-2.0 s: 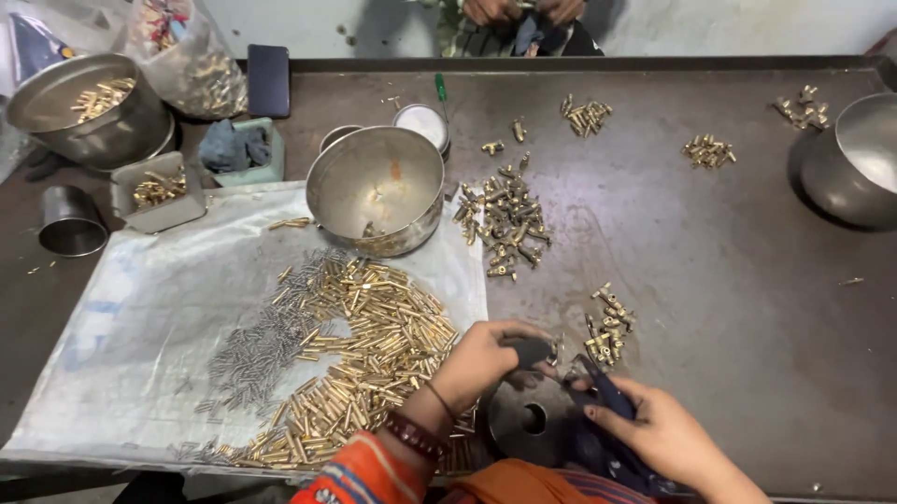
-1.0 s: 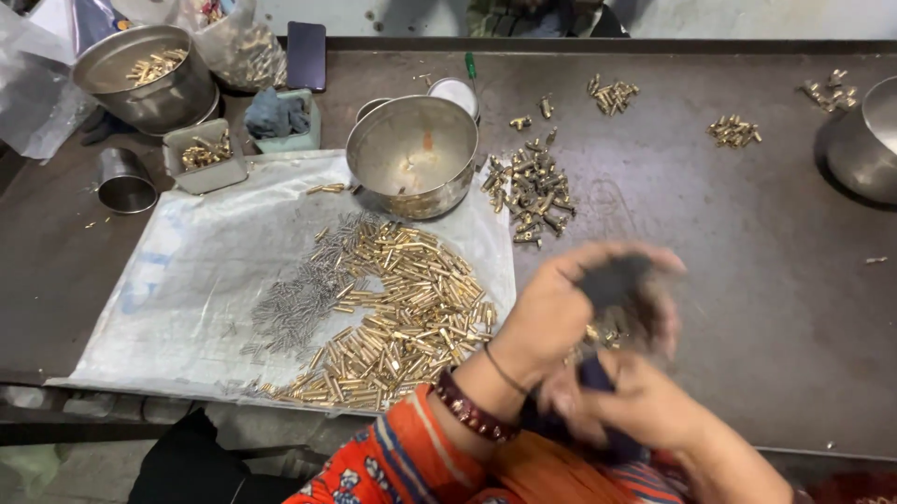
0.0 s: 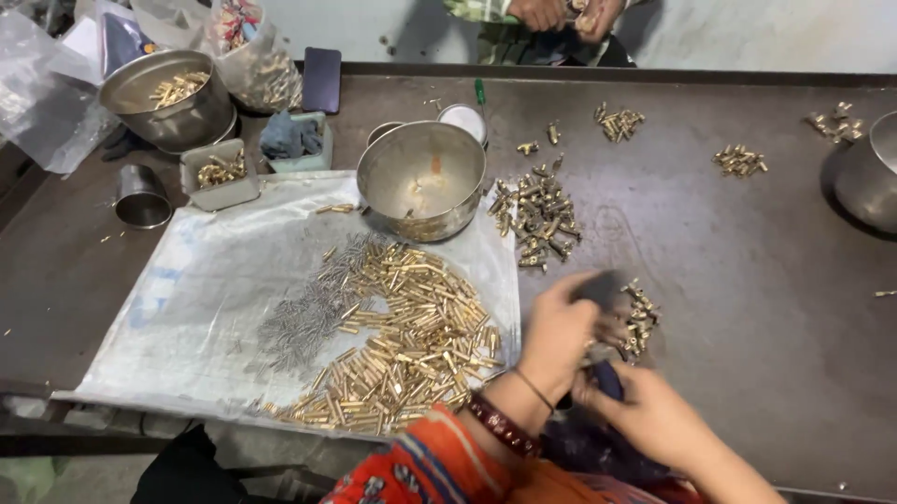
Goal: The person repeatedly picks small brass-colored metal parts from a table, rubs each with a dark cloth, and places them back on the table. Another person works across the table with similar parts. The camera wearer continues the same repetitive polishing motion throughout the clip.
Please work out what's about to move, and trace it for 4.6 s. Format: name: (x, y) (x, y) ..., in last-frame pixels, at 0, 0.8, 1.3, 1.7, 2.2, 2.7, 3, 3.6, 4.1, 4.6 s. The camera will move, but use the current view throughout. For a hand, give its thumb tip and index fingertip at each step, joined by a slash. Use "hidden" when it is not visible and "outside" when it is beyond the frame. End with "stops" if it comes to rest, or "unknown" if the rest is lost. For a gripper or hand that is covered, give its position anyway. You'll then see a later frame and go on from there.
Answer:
screwdriver wrapped in dark blue cloth: (608, 384) (608, 436) (606, 427) (585, 406) (659, 412) (734, 414) (698, 420) (662, 387) (582, 393) (586, 386)
small brass valve fitting: (594, 351) (601, 388) (597, 371) (601, 354) (667, 373) hidden hidden hidden hidden hidden
small brass valve fitting: hidden hidden hidden hidden hidden (610, 359) (616, 349) (636, 322) (576, 360) (585, 357)
left hand: (602, 308)/(625, 283) (644, 346)/(676, 360) (631, 317)/(665, 324) (613, 308)/(629, 312) (655, 364)/(671, 344) (564, 229)/(560, 239) (610, 367)/(611, 362) (619, 309)/(633, 295) (587, 295)/(599, 288) (581, 327)/(596, 305)
right hand: (579, 392)/(591, 399) (592, 456)/(591, 445) (572, 443)/(581, 453) (519, 416)/(536, 418) (623, 407)/(635, 430) (697, 410)/(692, 411) (668, 425)/(667, 426) (625, 392)/(628, 402) (573, 403)/(594, 388) (583, 397)/(604, 388)

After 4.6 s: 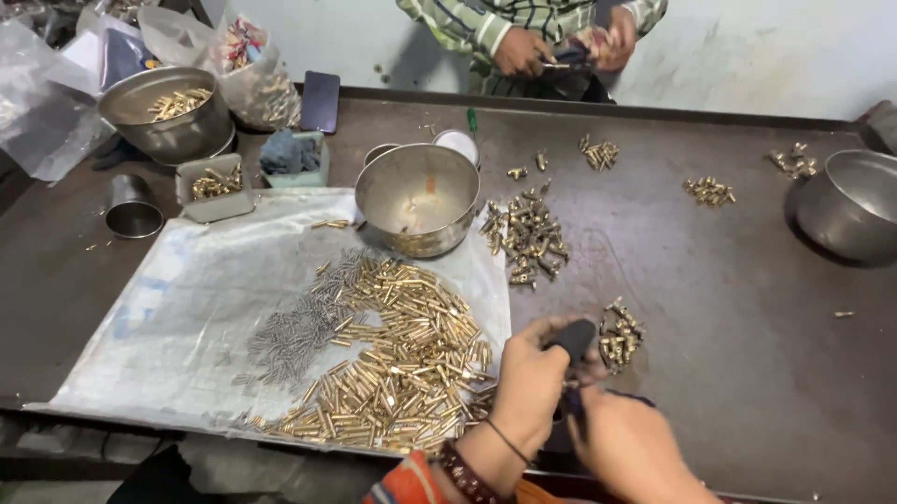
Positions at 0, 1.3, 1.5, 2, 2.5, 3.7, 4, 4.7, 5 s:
screwdriver wrapped in dark blue cloth: (575, 406) (664, 372) (605, 409) (593, 416) (601, 415) (649, 417) (665, 424) (662, 409) (651, 396)
small brass valve fitting: (577, 370) (578, 374) (578, 375) (591, 367) (614, 362) (634, 369) (540, 303) hidden hidden
left hand: (573, 343)/(586, 323) (565, 333)/(576, 325) (567, 320)/(576, 310) (586, 319)/(600, 309) (608, 337)/(618, 319) (628, 335)/(644, 344) (534, 273)/(542, 291) (589, 340)/(590, 332) (598, 322)/(619, 304)
right hand: (572, 417)/(591, 408) (641, 361)/(644, 354) (588, 410)/(607, 384) (575, 424)/(575, 419) (597, 425)/(612, 418) (621, 427)/(612, 439) (637, 428)/(628, 431) (636, 419)/(630, 415) (627, 404)/(619, 402)

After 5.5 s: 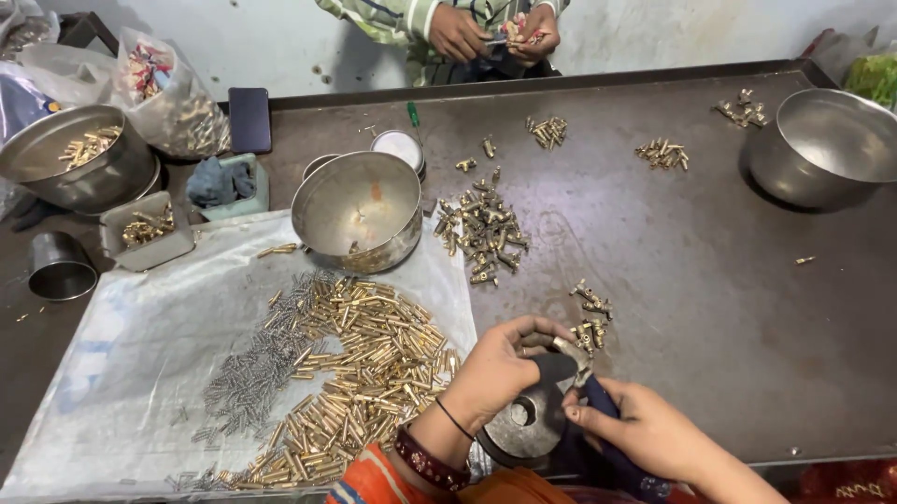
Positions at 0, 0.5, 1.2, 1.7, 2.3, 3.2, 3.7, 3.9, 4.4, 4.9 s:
screwdriver wrapped in dark blue cloth: (600, 406) (549, 464) (529, 404) (541, 407) (521, 420) (559, 382) (582, 381) (610, 362) (610, 367) (569, 391)
small brass valve fitting: (579, 370) (529, 409) (510, 384) (528, 377) (515, 384) (537, 339) (501, 290) hidden hidden hidden
small brass valve fitting: hidden hidden hidden hidden hidden hidden hidden (572, 287) (556, 307) (535, 336)
left hand: (559, 359)/(566, 335) (551, 333)/(581, 348) (506, 325)/(522, 314) (511, 335)/(525, 322) (504, 345)/(510, 329) (513, 357)/(525, 334) (482, 288)/(498, 287) (485, 233)/(497, 231) (559, 307)/(561, 301) (526, 330)/(541, 308)
right hand: (573, 411)/(569, 412) (514, 497)/outside (514, 424)/(529, 414) (541, 413)/(551, 393) (518, 431)/(538, 419) (535, 391)/(559, 386) (558, 402)/(553, 401) (587, 378)/(581, 380) (587, 375)/(583, 370) (540, 405)/(536, 403)

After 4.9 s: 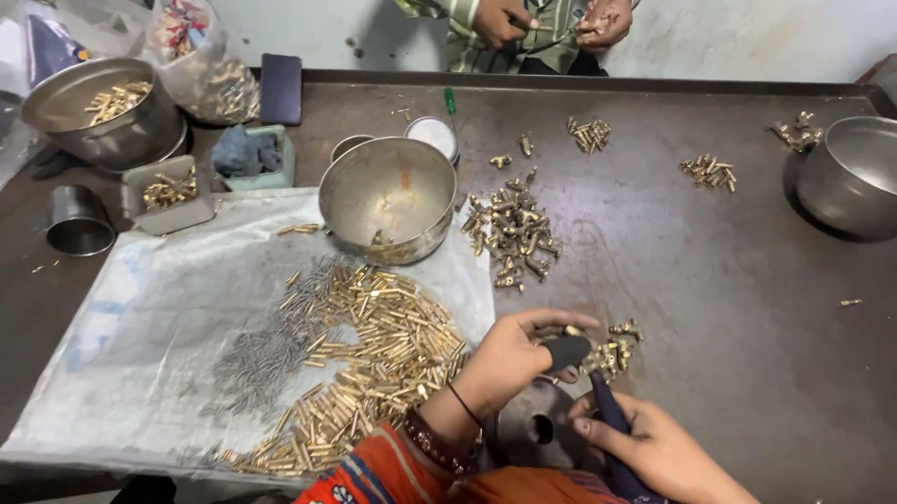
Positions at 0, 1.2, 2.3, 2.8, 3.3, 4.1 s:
screwdriver wrapped in dark blue cloth: (611, 414) (555, 448) (548, 423) (564, 423) (564, 422) (551, 483)
small brass valve fitting: (587, 356) (537, 410) (546, 402) (559, 402) (564, 400) (538, 440)
left hand: (578, 348)/(594, 326) (541, 346)/(556, 328) (532, 359)/(543, 343) (556, 345)/(569, 344) (565, 335)/(568, 329) (562, 374)/(590, 382)
right hand: (579, 425)/(573, 421) (530, 494)/(530, 495) (543, 435)/(561, 419) (561, 436)/(582, 432) (566, 432)/(584, 423) (517, 499)/(520, 503)

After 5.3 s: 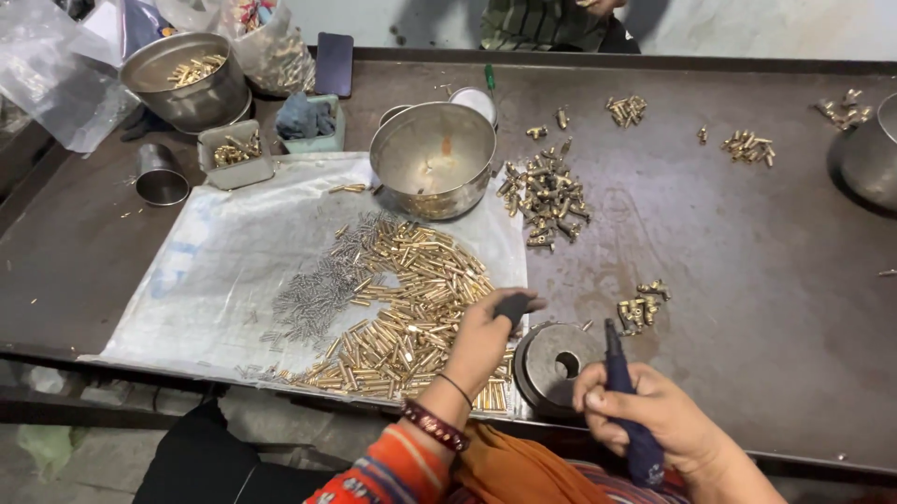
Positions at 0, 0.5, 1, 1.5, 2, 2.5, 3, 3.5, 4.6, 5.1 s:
screwdriver wrapped in dark blue cloth: (621, 385) (684, 397) (685, 407) (689, 415) (674, 412) (629, 354) (583, 359) hidden (562, 389) (552, 393)
small brass valve fitting: hidden hidden hidden hidden hidden (591, 291) (542, 313) (553, 399) (535, 349) (529, 349)
left hand: (506, 319)/(531, 294) (498, 329)/(500, 317) (536, 231)/(518, 216) (640, 314)/(643, 310) (603, 334)/(602, 323) (576, 281)/(596, 258) (565, 321)/(572, 313) (572, 354)/(613, 397) (539, 307)/(571, 274) (540, 281)/(563, 265)
right hand: (591, 402)/(585, 413) (654, 396)/(644, 401) (651, 409)/(648, 407) (659, 425)/(657, 422) (645, 423)/(646, 422) (599, 364)/(601, 372) (566, 370)/(578, 362) (525, 399)/(531, 402) (514, 415)/(534, 416) (512, 417)/(523, 416)

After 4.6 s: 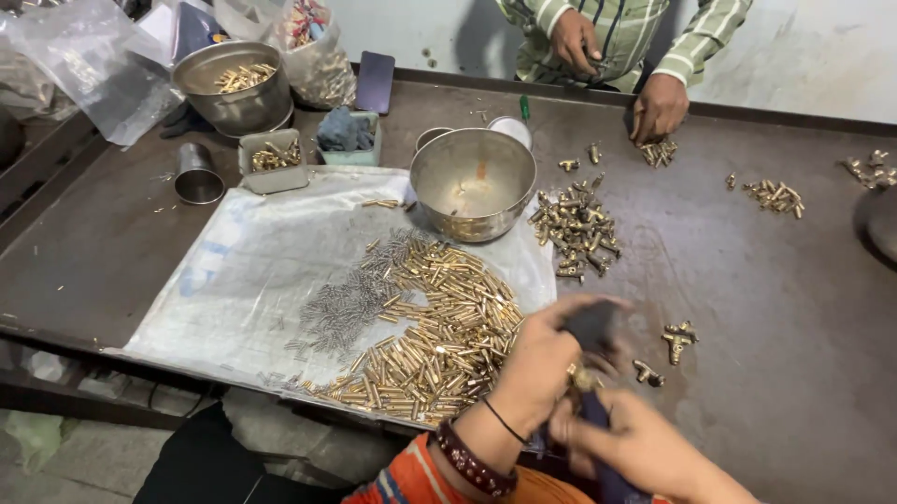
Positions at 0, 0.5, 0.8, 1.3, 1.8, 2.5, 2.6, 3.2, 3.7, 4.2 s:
screwdriver wrapped in dark blue cloth: (598, 420) (587, 423) (577, 431) (565, 419) (570, 423) (621, 431) (629, 403) (673, 410) (745, 415) (739, 435)
small brass valve fitting: (580, 377) (572, 376) (565, 385) (555, 375) (561, 380) (617, 378) (619, 352) (572, 326) hidden hidden
left hand: (587, 334)/(621, 304) (587, 309)/(612, 295) (598, 327)/(624, 327) (566, 308)/(590, 325) (588, 312)/(606, 319) (627, 293)/(661, 300) (603, 307)/(634, 309) (566, 301)/(575, 302) (595, 250)/(593, 231) (628, 390)/(632, 379)
right hand: (549, 442)/(567, 445) (546, 444)/(554, 445) (546, 447)/(553, 460) (543, 431)/(550, 432) (549, 442)/(556, 441) (591, 446)/(589, 449) (593, 417)/(602, 418) (636, 419)/(626, 425) (703, 407)/(690, 409) (701, 424)/(696, 413)

